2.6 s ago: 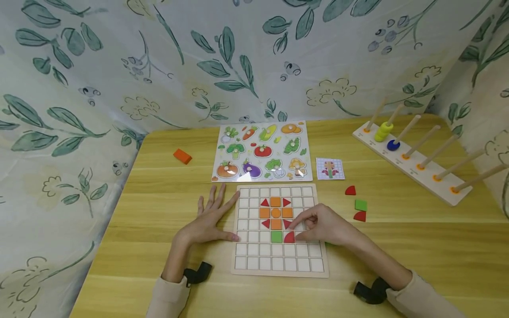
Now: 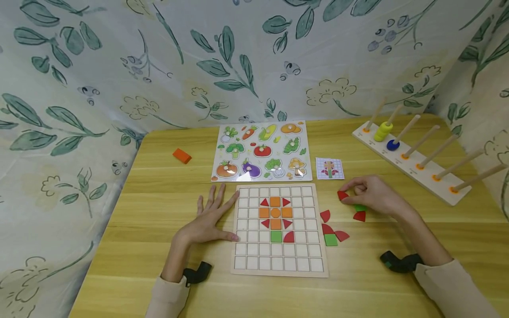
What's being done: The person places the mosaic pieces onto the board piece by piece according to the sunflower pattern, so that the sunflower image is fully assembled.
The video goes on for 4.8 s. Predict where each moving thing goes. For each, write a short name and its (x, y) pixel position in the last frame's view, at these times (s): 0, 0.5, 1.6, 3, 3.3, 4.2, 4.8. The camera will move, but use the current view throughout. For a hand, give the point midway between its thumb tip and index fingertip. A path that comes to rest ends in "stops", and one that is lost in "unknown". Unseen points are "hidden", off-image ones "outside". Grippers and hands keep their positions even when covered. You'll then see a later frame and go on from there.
red quarter-circle tile: (343, 196) (328, 203) (301, 236) stops
right hand: (346, 197) (331, 206) (303, 237) (303, 238) (304, 238) (307, 236) (333, 225)

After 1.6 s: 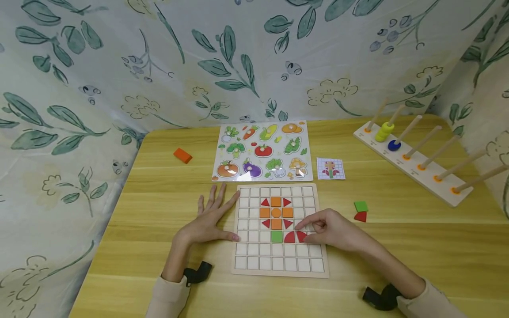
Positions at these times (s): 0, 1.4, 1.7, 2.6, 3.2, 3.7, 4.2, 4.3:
right hand: (304, 238) (303, 238) (305, 238) (308, 237) (334, 225) (331, 217) stops

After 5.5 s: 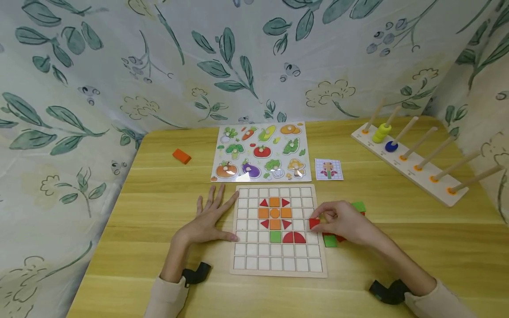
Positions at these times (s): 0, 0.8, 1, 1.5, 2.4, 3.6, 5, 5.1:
red quarter-circle tile: (314, 223) (290, 250) stops
green square tile: (359, 207) (359, 207) (359, 207) (359, 207) (359, 207) (356, 207) (329, 206) (316, 214)
right hand: (315, 226) (290, 254) (289, 254) (289, 254) (291, 247) (362, 204) (336, 210) (323, 218)

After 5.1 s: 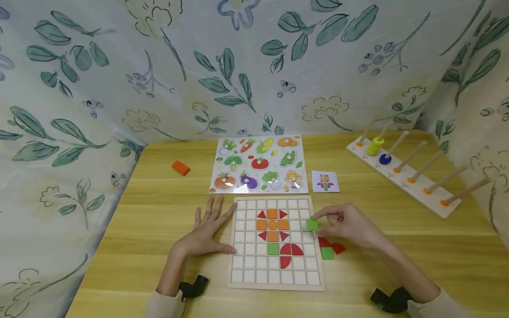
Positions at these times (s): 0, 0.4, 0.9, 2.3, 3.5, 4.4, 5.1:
green square tile: (313, 224) (281, 257) (277, 262) stops
green square tile: (328, 254) (328, 254) (328, 254) (328, 254) (327, 254) (319, 238) (279, 276)
right hand: (319, 228) (286, 261) (280, 266) (305, 241) (332, 256) (324, 242) (284, 281)

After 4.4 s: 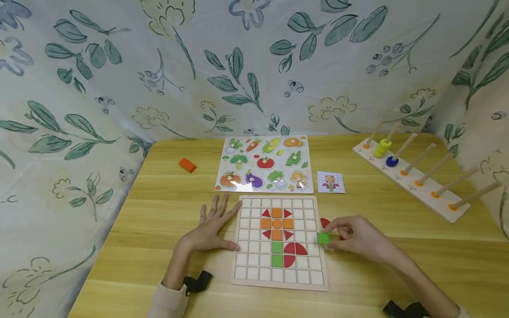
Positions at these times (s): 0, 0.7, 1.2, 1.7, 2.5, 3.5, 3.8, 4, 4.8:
green square tile: (324, 238) (283, 274) (282, 275) stops
red quarter-circle tile: (325, 223) (325, 223) (325, 223) (325, 223) (324, 221) (331, 217) (330, 218) (329, 214) (269, 244)
right hand: (328, 242) (287, 279) (284, 280) (281, 280) (330, 220) (333, 219) (332, 219) (330, 216) (269, 248)

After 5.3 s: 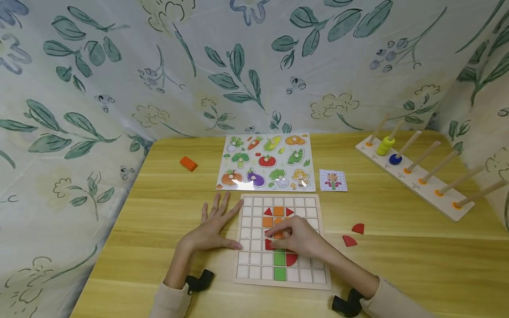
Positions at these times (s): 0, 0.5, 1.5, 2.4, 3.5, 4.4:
red quarter-circle tile: (349, 241) (349, 241) (349, 241) (332, 222) (333, 219) (260, 246)
right hand: (271, 244) (269, 247) (351, 232) (334, 224) (338, 221) (264, 248)

